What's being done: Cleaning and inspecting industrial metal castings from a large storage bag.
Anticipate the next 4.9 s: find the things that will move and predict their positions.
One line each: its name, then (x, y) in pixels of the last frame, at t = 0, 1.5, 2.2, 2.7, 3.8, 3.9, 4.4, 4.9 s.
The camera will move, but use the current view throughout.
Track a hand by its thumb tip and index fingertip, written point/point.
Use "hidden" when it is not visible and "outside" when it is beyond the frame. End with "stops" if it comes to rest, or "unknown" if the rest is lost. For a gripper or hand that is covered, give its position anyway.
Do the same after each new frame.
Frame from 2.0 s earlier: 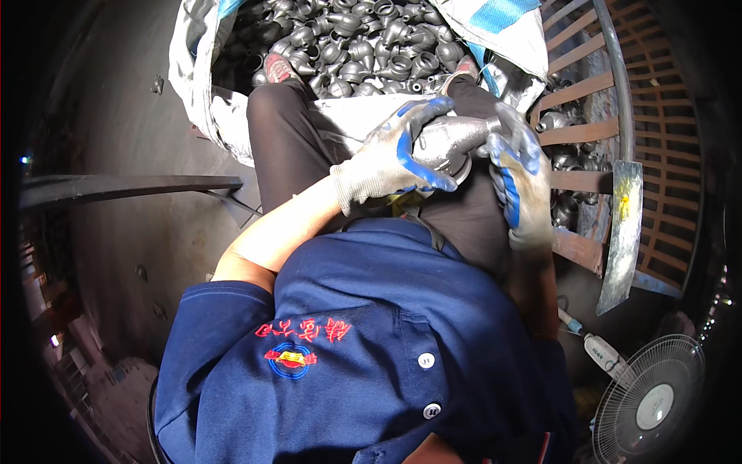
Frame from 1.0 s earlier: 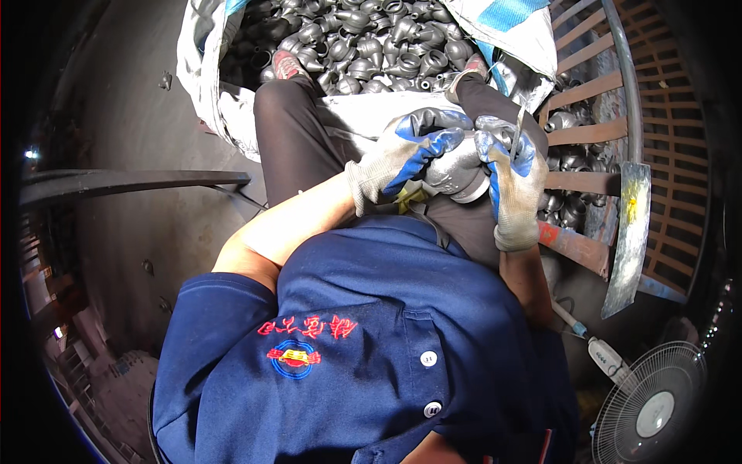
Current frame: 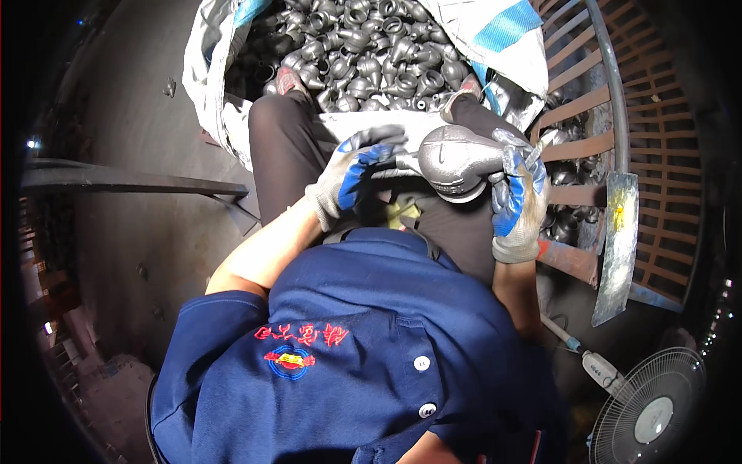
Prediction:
grey metal elbow casting: (456, 160) (412, 69) (412, 69) (414, 72) (404, 74) (402, 75) (403, 84) (409, 85)
thin metal scraper knife: (533, 160) (448, 81) (448, 87) (449, 88) (444, 83) (443, 84) (445, 87) (463, 80)
left hand: (392, 161)/(402, 138) (401, 57)/(406, 47) (410, 82)/(397, 48) (411, 79)/(403, 51) (411, 68)/(382, 44) (413, 72)/(395, 50) (393, 63)/(393, 58) (383, 63)/(388, 59)
right hand: (515, 154)/(508, 140) (428, 96)/(425, 91) (423, 104)/(426, 89) (425, 103)/(428, 90) (433, 97)/(424, 107) (432, 99)/(425, 110) (440, 98)/(429, 107) (444, 92)/(440, 86)

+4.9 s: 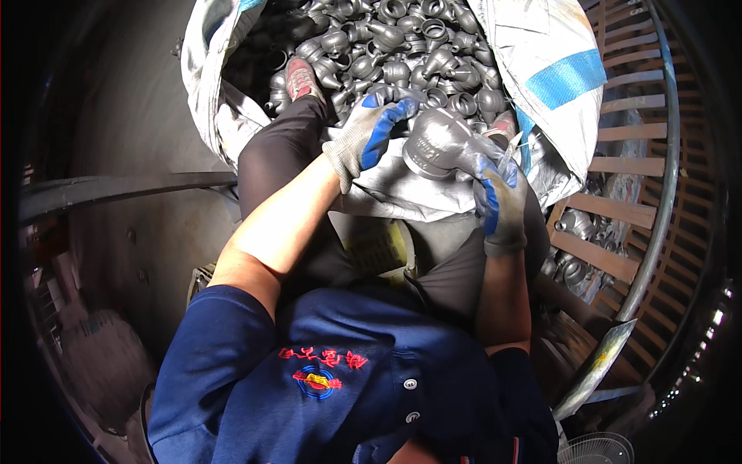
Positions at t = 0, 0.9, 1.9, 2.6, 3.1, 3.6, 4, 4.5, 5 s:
grey metal elbow casting: (442, 142) (435, 139) (448, 139) (629, 139) (658, 244) hidden hidden hidden hidden
metal mixing plate with yellow paste: (598, 368) (598, 368) (598, 368) (598, 368) (598, 368) (583, 362) (565, 294) (487, 225) (469, 243)
thin metal scraper knife: (508, 153) (505, 154) hidden (485, 237) (512, 286) (528, 302) (533, 292) (540, 277) (531, 289)
left hand: (416, 105)/(424, 97) (410, 103)/(413, 105) (413, 106)/(424, 119) (607, 115)/(623, 93) (678, 224)/(672, 216) (597, 290)/(596, 286) (542, 209)/(570, 213) (456, 249)/(476, 234) (474, 293)/(474, 288)
right hand: (481, 164)/(478, 150) (477, 161)/(476, 141) (510, 152)/(490, 169) (480, 242)/(469, 215) (494, 305)/(499, 277) (512, 315)/(508, 295) (523, 337)/(515, 312) (514, 284)/(512, 272) (514, 310)/(537, 288)

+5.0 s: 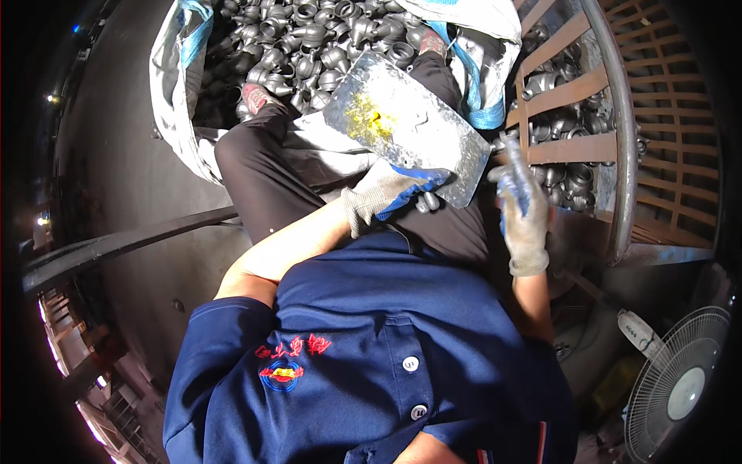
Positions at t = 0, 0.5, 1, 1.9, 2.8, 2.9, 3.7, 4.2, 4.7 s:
metal mixing plate with yellow paste: (407, 128) (417, 117) (422, 116) (423, 119) (424, 115) (424, 115) (429, 117) (432, 127) (436, 127)
thin metal scraper knife: (508, 148) (459, 174) (462, 175) (455, 181) (454, 181) (459, 179) (489, 163) (505, 155) (535, 238)
left hand: (442, 174)/(447, 174) (447, 183)/(455, 171) (455, 176)/(458, 177) (454, 175)/(458, 172) (448, 163)/(456, 174) (449, 163)/(457, 176) (457, 166)/(459, 174) (453, 171)/(455, 175) (428, 177)/(444, 169)
right hand: (506, 181)/(514, 144) (478, 207)/(472, 179) (472, 199)/(468, 182) (470, 201)/(466, 184) (473, 201)/(467, 185) (477, 198)/(471, 183) (480, 181)/(475, 163) (496, 182)/(498, 166) (528, 239)/(523, 242)

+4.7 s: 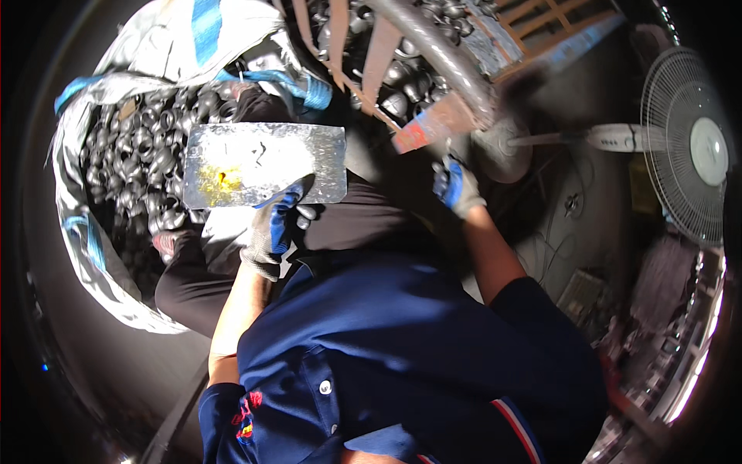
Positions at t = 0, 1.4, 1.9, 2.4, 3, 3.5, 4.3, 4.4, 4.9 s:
metal mixing plate with yellow paste: (265, 164) (269, 153) stops
left hand: (297, 202)/(307, 182) (285, 184)/(298, 173) (285, 187)/(297, 169) (285, 191)/(299, 175) (284, 183)/(293, 170) (283, 187)/(295, 172) (287, 183)/(297, 170) (281, 174)/(296, 168) (280, 185)/(294, 169)
right hand: (441, 157)/(439, 164) (447, 114)/(452, 112) (441, 116)/(443, 117) (444, 116)/(446, 117) (487, 99)/(487, 97) (487, 84)/(483, 83) (477, 92)/(476, 82) (474, 92)/(477, 79) (475, 95)/(474, 86)

